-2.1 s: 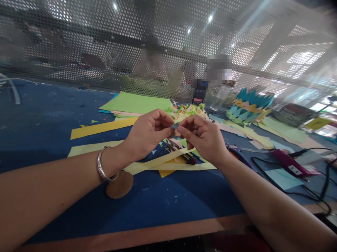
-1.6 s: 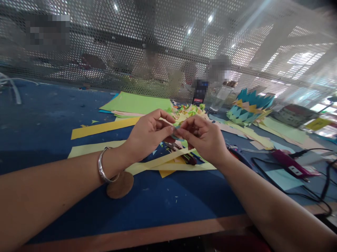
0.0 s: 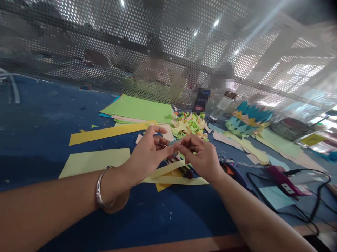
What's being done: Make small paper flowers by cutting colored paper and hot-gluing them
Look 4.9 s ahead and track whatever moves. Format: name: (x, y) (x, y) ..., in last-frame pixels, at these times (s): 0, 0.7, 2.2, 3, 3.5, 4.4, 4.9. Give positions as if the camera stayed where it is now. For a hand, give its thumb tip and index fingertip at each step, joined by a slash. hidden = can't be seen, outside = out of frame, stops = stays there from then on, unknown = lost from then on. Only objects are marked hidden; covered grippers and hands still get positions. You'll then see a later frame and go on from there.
small blue paper flower piece: (173, 143) (172, 143) (169, 140) (172, 138) (174, 139) (181, 147) (181, 147)
dark blue hot glue gun: (231, 169) (231, 169) (231, 163) (243, 151) (227, 156) (219, 166) (220, 166)
left hand: (180, 148)/(167, 134) (171, 143)/(167, 140) (170, 140)/(168, 141) (170, 141)/(169, 141) (172, 143)/(171, 143) (177, 147)/(176, 151) (177, 148)/(175, 151)
right hand: (176, 147)/(180, 149) (176, 146)/(176, 149) (234, 172)/(238, 171) (247, 155)/(245, 169) (223, 162)/(221, 172) (203, 170)/(208, 182) (204, 171)/(213, 185)

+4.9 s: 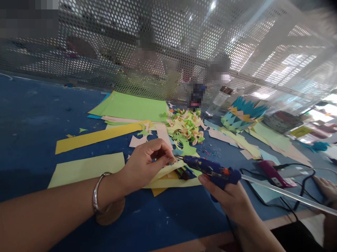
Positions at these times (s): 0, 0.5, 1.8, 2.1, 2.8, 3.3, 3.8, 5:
small blue paper flower piece: (176, 155) (175, 153) (173, 155) (169, 153) (173, 157) (172, 158) (174, 156) (176, 154)
dark blue hot glue gun: (216, 172) (218, 172) (227, 165) stops
left hand: (173, 155)/(171, 159) (173, 155)/(170, 158) (175, 157)/(170, 154) (172, 156)/(168, 153) (173, 158)/(172, 153) (173, 158)/(170, 148) (175, 155)/(169, 142) (177, 156)/(173, 138)
right hand: (201, 177)/(210, 191) (202, 176)/(200, 180) (196, 161)/(199, 159) (175, 156)/(178, 159) (178, 157)/(179, 163) (176, 161)/(177, 164) (177, 162)/(178, 163) (182, 160)/(181, 160)

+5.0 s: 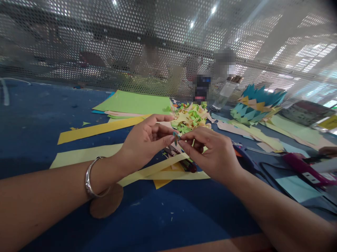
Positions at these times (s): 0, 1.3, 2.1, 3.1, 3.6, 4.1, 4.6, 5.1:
small blue paper flower piece: (176, 137) (174, 137) (175, 137) (172, 135) (172, 136) (174, 142) (176, 142) (179, 155)
dark blue hot glue gun: (242, 153) (242, 153) (242, 153) (242, 153) (236, 149) (263, 149) (249, 160) (230, 168)
left hand: (178, 138)/(174, 120) (175, 138)/(172, 118) (172, 138)/(178, 120) (168, 134)/(163, 120) (168, 137)/(162, 122) (171, 140)/(165, 125) (171, 141)/(167, 127) (177, 154)/(175, 138)
right hand: (184, 143)/(183, 144) (182, 144)/(183, 144) (183, 144)/(183, 145) (224, 145)/(227, 147) (245, 156)/(250, 161) (274, 159)/(266, 158) (252, 169)/(249, 175) (214, 177)/(228, 203)

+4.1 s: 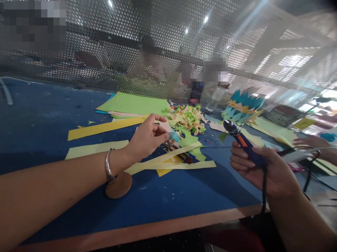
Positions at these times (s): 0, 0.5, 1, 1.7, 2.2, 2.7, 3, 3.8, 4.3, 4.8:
small blue paper flower piece: (174, 137) (175, 136) (178, 146) (179, 150) (179, 151) (179, 152) (180, 152) (182, 145) (184, 145) (181, 145)
dark blue hot glue gun: (241, 140) (229, 146) (215, 153) (215, 159) (217, 160) (218, 161) (225, 157) (228, 141) (219, 144) (219, 144)
left hand: (172, 135)/(166, 123) (171, 136)/(168, 124) (177, 145)/(175, 133) (176, 147)/(180, 147) (176, 148)/(179, 148) (176, 148)/(179, 149) (177, 150)/(181, 150) (178, 143)/(177, 143) (181, 144)/(177, 144) (181, 148)/(179, 142)
right hand: (249, 148)/(244, 148) (232, 154)/(231, 159) (206, 162)/(216, 181) (204, 168)/(206, 175) (204, 169)/(203, 173) (207, 170)/(208, 180) (211, 163)/(219, 177) (224, 142)/(230, 152) (191, 154)/(194, 158) (187, 150)/(187, 156)

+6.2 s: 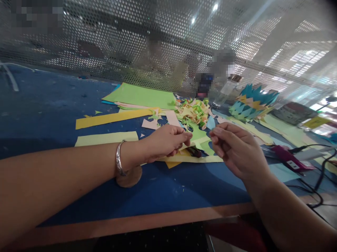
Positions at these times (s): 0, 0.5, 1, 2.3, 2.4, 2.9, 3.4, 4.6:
small blue paper flower piece: (211, 123) (199, 118) hidden hidden hidden hidden hidden hidden
left hand: (197, 134)/(189, 146) (209, 156)/(210, 144) (204, 186)/(186, 182) (203, 201)/(183, 198) (217, 210)/(185, 204) (186, 107)/(186, 124) (161, 92)/(165, 91) (226, 231)/(203, 220)
right hand: (214, 130)/(216, 138) (205, 122)/(209, 132) (209, 106)/(207, 113) (201, 140)/(200, 141) (202, 141)/(200, 143) (201, 145)/(201, 153) (201, 135)/(206, 138) (195, 126)/(196, 129)

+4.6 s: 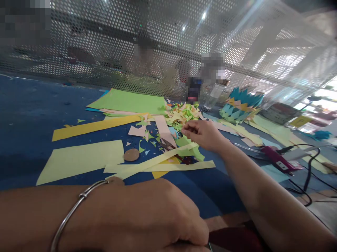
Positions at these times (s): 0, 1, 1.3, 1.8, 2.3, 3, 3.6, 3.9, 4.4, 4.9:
small dark-handled scissors: (176, 152) (176, 152) (176, 152) (176, 152) (176, 152) (176, 152) (178, 152) (178, 146) (182, 131) (182, 129)
pale yellow paper strip: (158, 160) (158, 160) (158, 160) (158, 160) (158, 160) (174, 165) (171, 167) (170, 168) (173, 168) (165, 163)
pale yellow paper strip: (171, 167) (171, 167) (171, 167) (171, 167) (171, 167) (171, 167) (182, 168) (181, 168) (182, 168) (179, 161)
golden yellow paper piece: (163, 169) (163, 169) (163, 169) (163, 169) (163, 169) (163, 169) (163, 169) (163, 169) (166, 163) (169, 157)
green paper scrap: (195, 153) (195, 153) (195, 153) (195, 153) (195, 153) (199, 171) (196, 189) stops
left hand: outside (202, 219)/(183, 219) (168, 115)/(169, 135) (156, 109)/(157, 112) (163, 142)/(149, 151) (166, 164)/(167, 163) (166, 167)/(161, 162) (162, 170)/(157, 166) (169, 166)/(165, 157) (165, 161)/(167, 151)
right hand: (183, 133)/(185, 136) (178, 125)/(177, 125) (163, 153)/(160, 163) (187, 117)/(188, 125) (245, 101)/(248, 107) (184, 144)/(186, 147) (178, 159)/(181, 154) (184, 150)/(183, 151) (186, 135)/(187, 137) (187, 133)/(187, 134)

